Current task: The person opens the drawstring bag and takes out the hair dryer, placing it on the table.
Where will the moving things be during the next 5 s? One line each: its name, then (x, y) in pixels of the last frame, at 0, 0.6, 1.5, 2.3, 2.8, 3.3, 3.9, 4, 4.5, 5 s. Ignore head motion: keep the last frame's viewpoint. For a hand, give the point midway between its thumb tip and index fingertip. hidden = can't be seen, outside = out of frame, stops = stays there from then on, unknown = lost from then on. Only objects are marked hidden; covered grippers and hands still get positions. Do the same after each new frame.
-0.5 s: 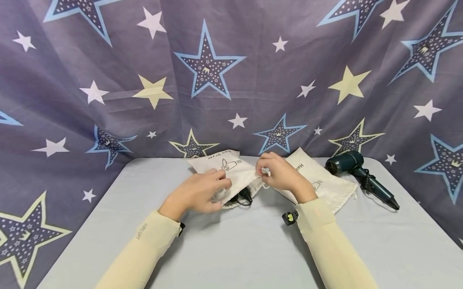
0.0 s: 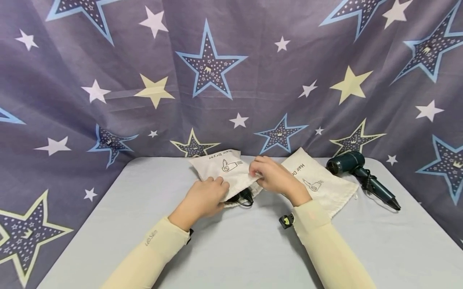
dark green hair dryer with cord: (242, 195) (242, 195) (242, 195) (242, 195) (242, 195) (225, 195) (219, 194) (219, 194) (220, 195) (231, 199)
left hand: (219, 197) (220, 185) (213, 190) (220, 191) (220, 187) (218, 188) (215, 189) (215, 189) (214, 192) (215, 195)
right hand: (251, 177) (256, 176) (261, 171) (246, 187) (234, 202) (228, 196) (221, 194) (221, 194) (224, 196) (241, 204)

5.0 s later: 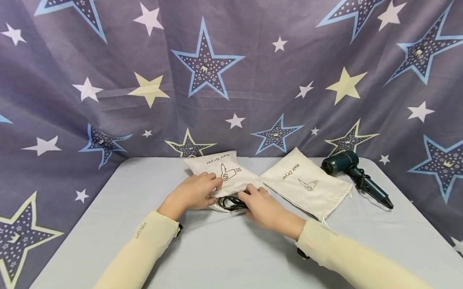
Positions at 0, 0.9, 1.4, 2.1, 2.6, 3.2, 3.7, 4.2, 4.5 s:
cream drawstring hair dryer bag: (226, 175) (225, 177) (225, 179) (225, 181) (224, 183) (226, 184) (226, 184) (216, 179) (203, 179)
dark green hair dryer with cord: (233, 201) (240, 202) (244, 205) (253, 204) (257, 201) (262, 201) (262, 199) (250, 189) (240, 192)
left hand: (211, 195) (197, 180) (194, 178) (193, 185) (190, 186) (202, 190) (204, 191) (186, 178) (172, 175)
right hand: (238, 204) (241, 200) (245, 201) (254, 201) (260, 202) (264, 203) (260, 201) (259, 198) (257, 198)

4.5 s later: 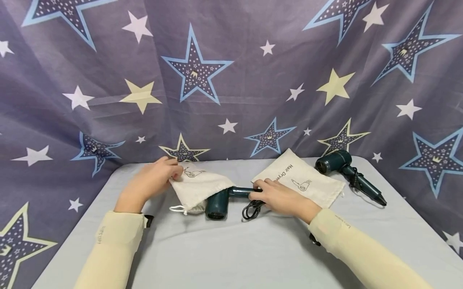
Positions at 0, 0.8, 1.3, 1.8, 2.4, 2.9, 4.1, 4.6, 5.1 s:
cream drawstring hair dryer bag: (197, 183) (211, 187) (212, 188) (210, 185) (207, 183) (209, 186) (211, 186) (211, 188) (210, 190)
dark green hair dryer with cord: (232, 194) (238, 194) (240, 194) (237, 194) (239, 197) (244, 203) stops
left hand: (166, 180) (204, 204) (208, 209) (197, 207) (188, 203) (190, 206) (192, 195) (189, 200) (187, 199)
right hand: (251, 200) (251, 200) (251, 200) (252, 200) (262, 203) (269, 209) (252, 211) (253, 211) (256, 209)

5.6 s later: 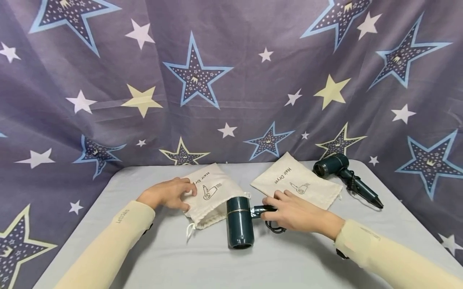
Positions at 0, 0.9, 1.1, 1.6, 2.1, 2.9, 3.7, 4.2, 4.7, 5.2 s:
cream drawstring hair dryer bag: (210, 193) (208, 195) (208, 195) (207, 195) (207, 195) (197, 196) (187, 198) (186, 197) (172, 198) (167, 199)
dark green hair dryer with cord: (250, 215) (255, 188) (257, 180) (251, 179) (249, 182) (248, 183) (245, 181) (242, 178) (239, 179) (233, 180)
left hand: (186, 202) (183, 202) (183, 202) (179, 198) (174, 190) (160, 183) (169, 206) (159, 205) (143, 204) (147, 204)
right hand: (262, 217) (266, 195) (267, 188) (261, 186) (258, 189) (257, 190) (253, 188) (250, 186) (248, 186) (241, 187)

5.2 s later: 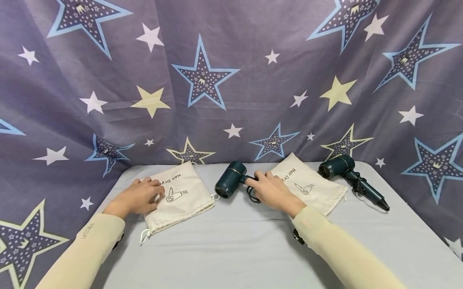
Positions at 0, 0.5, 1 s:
left hand: (155, 201) (176, 198) (178, 200)

